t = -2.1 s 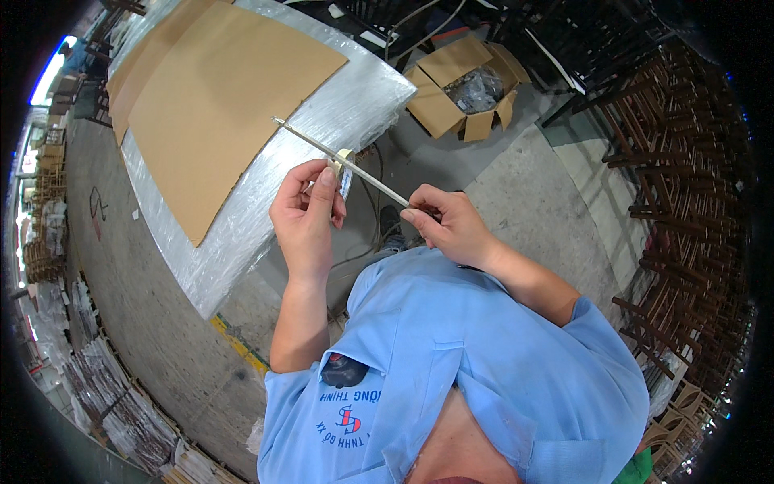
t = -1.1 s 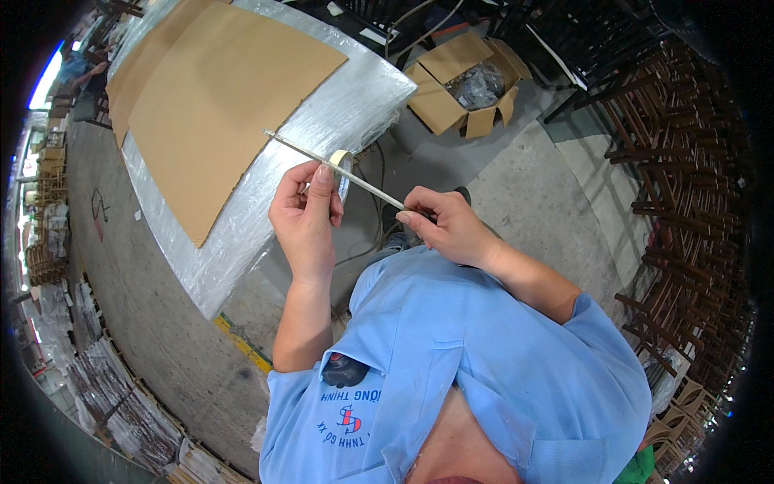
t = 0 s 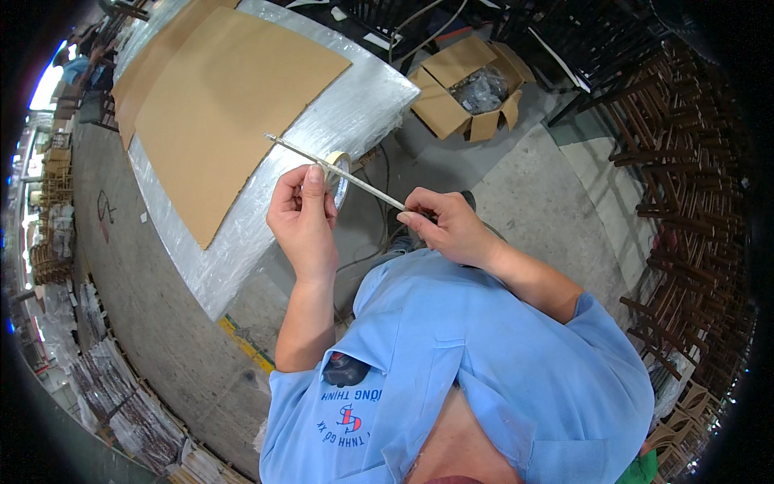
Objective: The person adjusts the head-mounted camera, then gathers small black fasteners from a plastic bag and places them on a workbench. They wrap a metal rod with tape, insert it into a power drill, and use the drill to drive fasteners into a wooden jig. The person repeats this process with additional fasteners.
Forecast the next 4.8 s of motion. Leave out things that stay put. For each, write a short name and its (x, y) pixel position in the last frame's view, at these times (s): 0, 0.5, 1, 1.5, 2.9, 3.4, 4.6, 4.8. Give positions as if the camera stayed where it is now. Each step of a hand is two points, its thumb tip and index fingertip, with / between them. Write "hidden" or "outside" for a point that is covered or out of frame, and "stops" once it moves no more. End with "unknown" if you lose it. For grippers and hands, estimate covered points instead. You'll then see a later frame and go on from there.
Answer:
long metal driver rod: (339, 172) (337, 174) (335, 177) (332, 177) (347, 168) (345, 167) (357, 155) (384, 136)
left hand: (314, 169)/(321, 173) (316, 168)/(321, 173) (316, 168)/(321, 172) (325, 169)/(331, 155) (342, 181)/(343, 154) (339, 178)/(346, 160) (337, 180)/(342, 183) (325, 182)/(330, 185)
right hand: (402, 220)/(410, 221) (401, 219)/(409, 222) (400, 223)/(406, 224) (405, 221)/(409, 232) (415, 218)/(421, 234) (414, 216)/(424, 229) (414, 213)/(428, 215) (419, 202)/(435, 205)

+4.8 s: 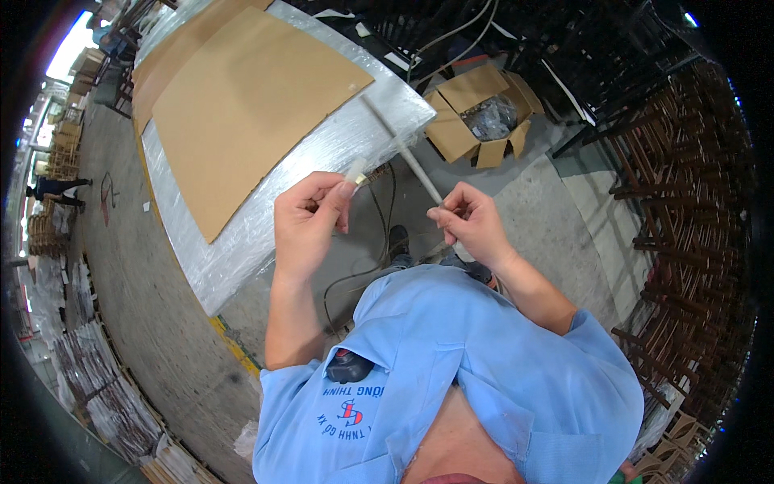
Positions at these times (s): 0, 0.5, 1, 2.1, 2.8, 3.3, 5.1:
long metal driver rod: (404, 150) (368, 179) (365, 182) (356, 194) (365, 186) stops
roll of masking tape: (356, 186) (351, 191) (351, 194) (346, 205) (351, 203) (351, 210) (359, 193)
grey and black power drill: (474, 263) (478, 272) hidden (497, 258) (482, 262) (472, 264) (483, 279)
left hand: (350, 184)/(353, 188) (348, 178)/(348, 191) (350, 178)/(346, 196) (343, 175)/(345, 196) (339, 182)/(346, 171) (340, 196)/(352, 182) (344, 190)/(357, 186)
right hand: (430, 214)/(445, 219) (421, 229)/(438, 235) (420, 232)/(436, 238) (418, 230)/(434, 232) (420, 230)/(437, 235) (421, 231)/(437, 236) (423, 237)/(430, 243)

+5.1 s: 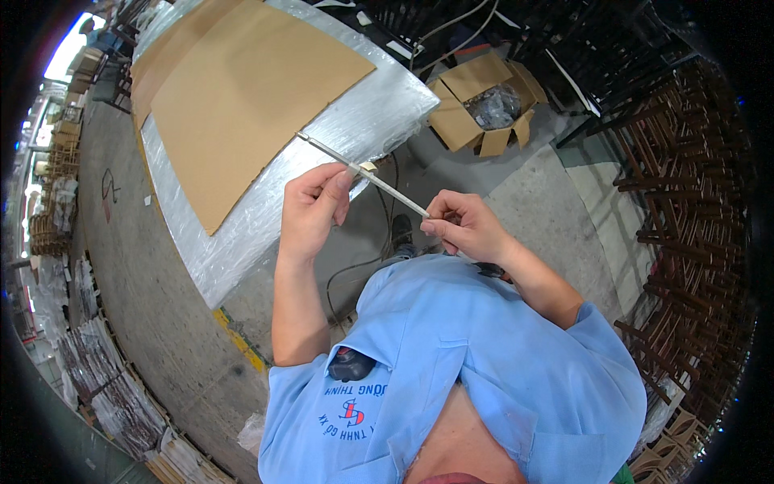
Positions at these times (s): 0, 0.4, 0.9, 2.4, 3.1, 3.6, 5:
long metal driver rod: (365, 174) (366, 165) (366, 158) (365, 168) (361, 170) (362, 166) (369, 157)
roll of masking tape: (360, 179) (365, 175) (371, 179) (382, 179) (387, 179) (385, 177) (367, 183)
left hand: (345, 176)/(358, 172) (349, 172)/(362, 163) (352, 174)/(366, 170) (363, 175)/(375, 171) (365, 174)/(379, 171) (365, 171)/(378, 169) (352, 179)/(362, 180)
right hand: (426, 224)/(433, 230) (426, 216)/(433, 226) (429, 207)/(436, 229) (428, 218)/(434, 227) (423, 223)/(434, 224) (426, 220)/(428, 225) (426, 214)/(433, 219)

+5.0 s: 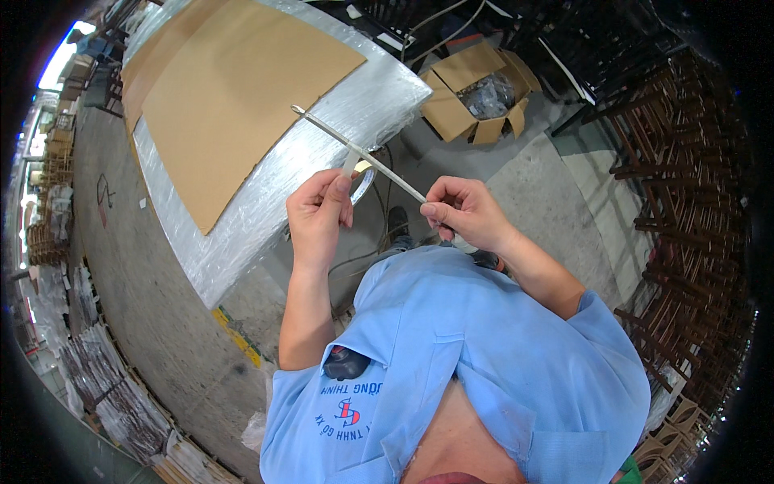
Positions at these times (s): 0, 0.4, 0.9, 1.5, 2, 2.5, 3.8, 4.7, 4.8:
long metal driver rod: (362, 152) (358, 161) (344, 178) (346, 186) (348, 187) (334, 176) (384, 136) (333, 200) (336, 196)
roll of masking tape: (360, 179) (359, 183) (335, 188) (352, 191) (372, 182) (349, 181) (347, 208) (330, 231) (324, 232)
grey and black power drill: (478, 254) (478, 255) (444, 219) (500, 235) (491, 248) (478, 265) (481, 251) hidden hidden
left hand: (344, 176)/(354, 176) (344, 177)/(354, 177) (344, 188)/(319, 151) (339, 171)/(337, 168) (362, 192)/(360, 179) (335, 163)/(337, 165) (359, 180)/(361, 176) (331, 210)/(339, 208) (331, 208)/(338, 206)
right hand: (422, 208)/(430, 214) (421, 213)/(427, 218) (417, 218)/(433, 218) (414, 218)/(427, 217) (413, 222)/(428, 222) (421, 228)/(416, 247) (436, 196)/(442, 203) (412, 235)/(426, 228) (412, 236)/(427, 228)

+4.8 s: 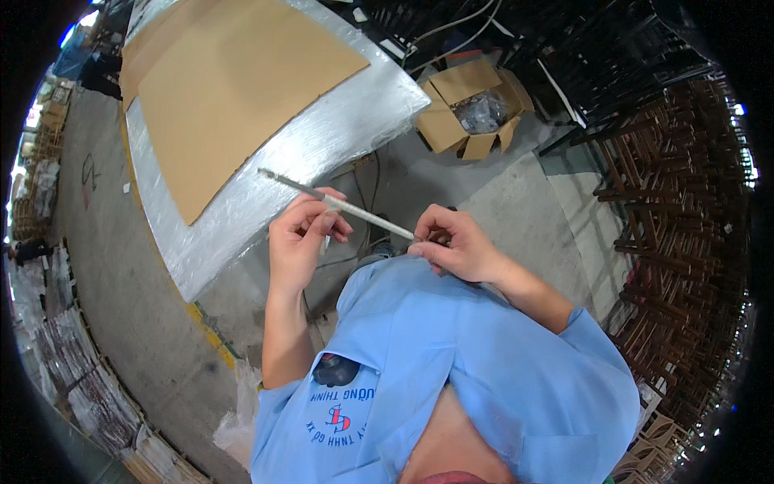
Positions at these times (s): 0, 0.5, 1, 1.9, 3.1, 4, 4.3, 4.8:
long metal driver rod: (339, 203) (343, 187) (339, 195) (339, 191) (340, 187) stops
roll of masking tape: (324, 238) (329, 240) (335, 227) (342, 216) (354, 208) (359, 205) stops
left hand: (333, 215)/(340, 213) (339, 217)/(340, 217) (344, 215)/(346, 215) (349, 206)/(350, 212) (361, 202)/(364, 201) (365, 198)/(372, 189) (367, 196)/(373, 186) (369, 197)/(375, 192)
right hand: (412, 249)/(426, 242) (417, 236)/(422, 243) (413, 242)/(421, 251) (412, 233)/(423, 244) stops

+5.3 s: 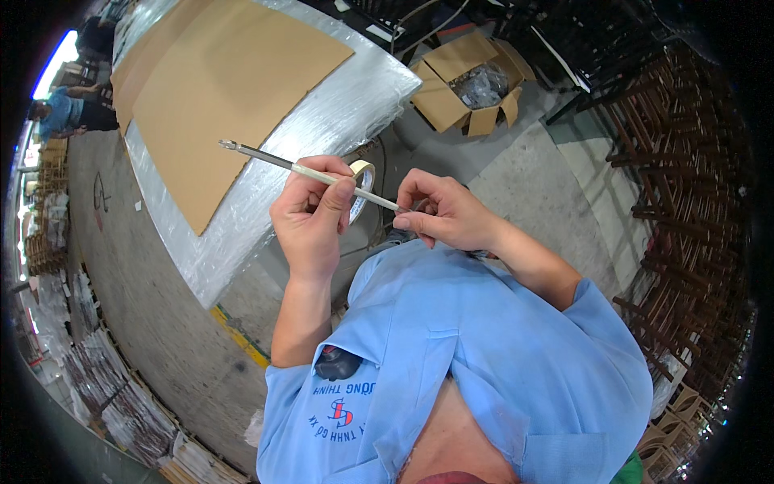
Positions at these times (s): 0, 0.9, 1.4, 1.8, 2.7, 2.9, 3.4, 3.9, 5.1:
long metal driver rod: (312, 174) (340, 134) (324, 160) (351, 146) (317, 177) (317, 179) (321, 167) (322, 171) (310, 173)
roll of masking tape: (356, 189) (347, 198) (357, 205) (358, 197) (366, 199) (368, 200) (369, 196) (375, 197) (378, 198)
left hand: (347, 178)/(347, 185) (348, 193)/(354, 183) (347, 201)/(356, 200) (363, 196)/(369, 201) (362, 204)/(366, 205) (363, 204)/(367, 207) (365, 198)/(369, 201) (371, 201)/(374, 205) (376, 205)/(380, 196)
right hand: (397, 224)/(408, 216) (412, 197)/(420, 207) (410, 205)/(423, 230) (417, 214)/(424, 211) (405, 219)/(417, 235) (405, 220)/(418, 241) (407, 213)/(419, 228) (405, 220)/(418, 229) (399, 208)/(409, 226)

